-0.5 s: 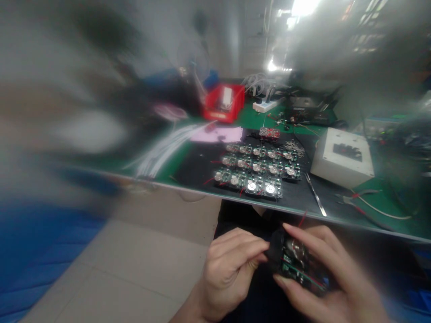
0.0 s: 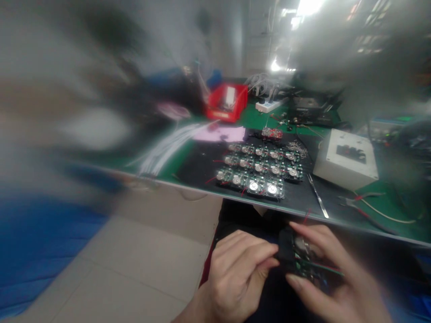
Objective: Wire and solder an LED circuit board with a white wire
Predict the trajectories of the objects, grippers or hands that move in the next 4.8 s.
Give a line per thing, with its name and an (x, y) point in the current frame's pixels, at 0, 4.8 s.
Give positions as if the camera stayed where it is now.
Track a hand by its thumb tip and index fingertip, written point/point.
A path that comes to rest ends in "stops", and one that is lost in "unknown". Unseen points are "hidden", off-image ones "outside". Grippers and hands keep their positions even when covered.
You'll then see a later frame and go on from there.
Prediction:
LED circuit board in black housing: (303, 257) (225, 216)
left hand: (273, 265)/(280, 255) (231, 226)/(214, 207)

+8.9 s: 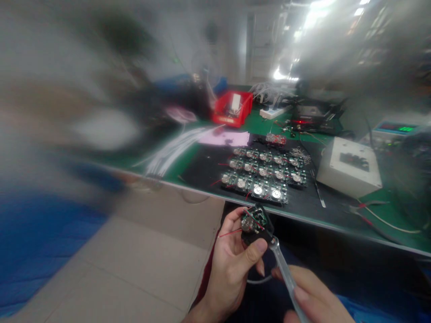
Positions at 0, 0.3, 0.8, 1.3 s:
LED circuit board in black housing: (257, 225) (273, 242) (261, 227) (253, 225)
white wire: (260, 281) (278, 299) (267, 283) (261, 276)
silver wrench: hidden (311, 256) (302, 267) (291, 278)
left hand: (267, 240)/(248, 212) (275, 264)/(264, 223) (270, 243)/(255, 213) (264, 243)/(244, 213)

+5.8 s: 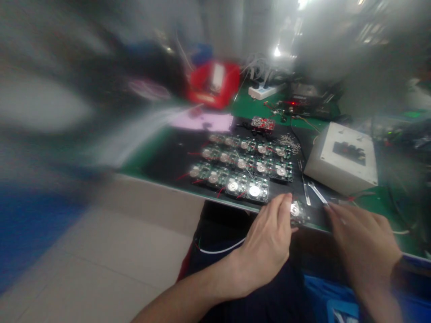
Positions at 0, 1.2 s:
LED circuit board in black housing: (296, 213) (285, 213)
white wire: (223, 250) (252, 232)
left hand: (293, 228)/(294, 198) (247, 219)/(244, 217)

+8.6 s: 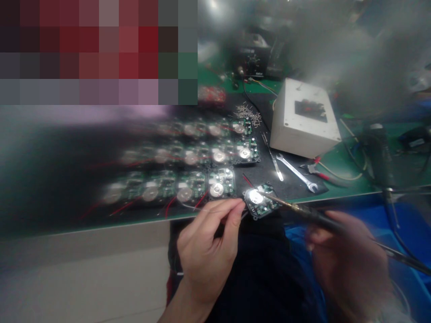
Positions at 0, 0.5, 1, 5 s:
soldering iron: (333, 225) (344, 206) (299, 195) (318, 194)
thin solder wire: (197, 209) (181, 181) (163, 150) (163, 150)
right hand: (314, 222)/(317, 218) (374, 235)/(355, 206) (259, 223)/(290, 197) (323, 229)/(320, 203)

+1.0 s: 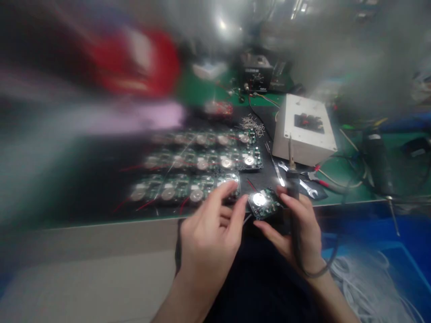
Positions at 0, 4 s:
soldering iron: (294, 197) (309, 197)
right hand: (260, 222)/(285, 198) (313, 226)/(310, 203)

